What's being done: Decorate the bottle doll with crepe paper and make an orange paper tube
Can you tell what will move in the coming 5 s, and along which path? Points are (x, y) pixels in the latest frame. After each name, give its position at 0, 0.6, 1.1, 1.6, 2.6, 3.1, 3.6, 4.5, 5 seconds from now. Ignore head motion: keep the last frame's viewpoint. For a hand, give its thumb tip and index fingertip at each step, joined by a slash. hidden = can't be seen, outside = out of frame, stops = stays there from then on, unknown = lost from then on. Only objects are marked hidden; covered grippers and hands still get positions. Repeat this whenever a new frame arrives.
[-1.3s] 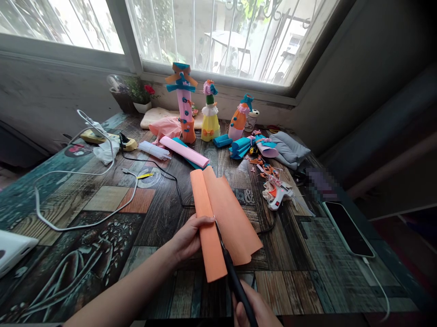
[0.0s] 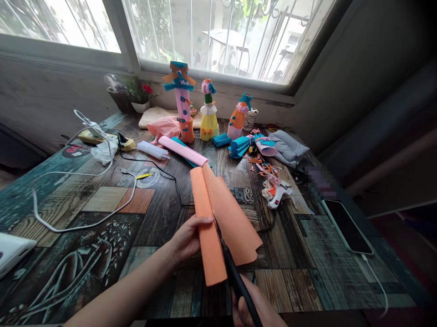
orange crepe paper roll: (220, 222) (220, 224) (221, 225) (221, 224) (221, 224) (218, 218) (212, 210) (188, 207) (213, 221)
black scissors: (229, 261) (229, 255) (228, 252) (228, 251) (229, 252) (227, 254) (264, 250) (306, 246) (319, 248)
left hand: (213, 222)/(214, 214) (219, 225)/(217, 214) (221, 227)/(218, 216) (220, 226)/(217, 215) (220, 225)/(215, 215) (215, 218)/(211, 209) (211, 203)/(205, 195) (171, 213)/(178, 180) (217, 206)/(229, 199)
right hand: (236, 299)/(231, 305) (235, 285)/(226, 291) (232, 281)/(225, 291) (231, 282)/(224, 291) (228, 276)/(225, 289) (238, 286)/(235, 303) unknown

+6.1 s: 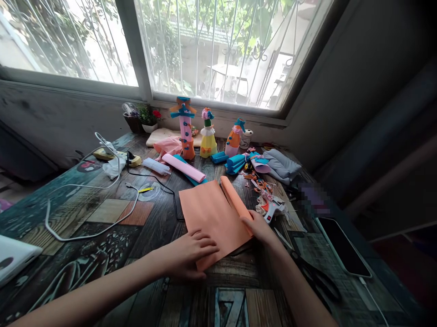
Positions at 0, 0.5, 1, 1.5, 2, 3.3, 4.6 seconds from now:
yellow and black utility knife: hidden hidden (245, 166) (250, 158) (254, 150) (262, 217) (244, 218)
left hand: (205, 281)/(224, 256) (222, 236)/(229, 226) (219, 217)/(221, 215) (216, 217)/(218, 214) (216, 219)/(221, 214) (220, 209)/(224, 204) (229, 216)/(235, 196)
right hand: (240, 217)/(240, 216) (242, 220)/(243, 212) (242, 168)/(245, 166) unknown

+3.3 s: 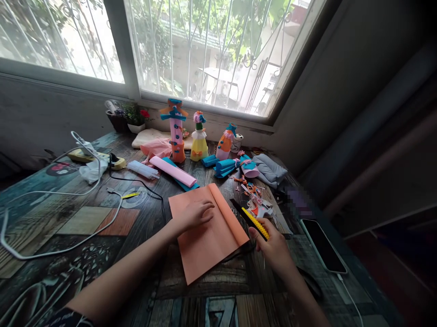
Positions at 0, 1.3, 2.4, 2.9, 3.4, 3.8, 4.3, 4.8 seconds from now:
yellow and black utility knife: (253, 222) (235, 223) (240, 231) (242, 234) (245, 239) (247, 243) (251, 249) (257, 255)
left hand: (212, 214)/(215, 209) (220, 221)/(227, 201) unknown
right hand: (250, 228)/(252, 224) (240, 231)/(237, 223) (245, 239)/(241, 229) (247, 244)/(244, 232) (250, 249)/(246, 237) (253, 254)/(250, 242) (257, 260)/(253, 247) (263, 267)/(258, 253)

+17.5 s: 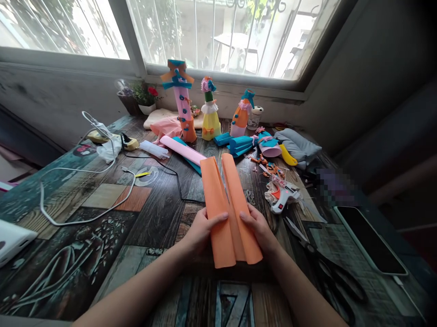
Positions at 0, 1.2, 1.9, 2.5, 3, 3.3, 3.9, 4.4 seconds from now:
orange crepe paper roll: (230, 211) (231, 227) (230, 203) (235, 202) (233, 202) stops
yellow and black utility knife: (287, 156) (287, 156) (287, 156) (287, 156) (285, 153) (281, 148) (294, 157) (246, 214)
left hand: (228, 215)/(226, 209) (225, 219)/(231, 217) (222, 205)/(215, 184) (227, 216)/(234, 204) (224, 216)/(232, 207) (223, 217)/(232, 205) (232, 219)/(233, 207) (235, 221)/(235, 207)
right hand: (240, 214)/(235, 208) (240, 221)/(233, 211) (237, 203)/(242, 194) (316, 228)/(314, 227) (287, 160)/(290, 158) (280, 154)/(283, 150) (294, 161)/(293, 158) (258, 224)/(254, 213)

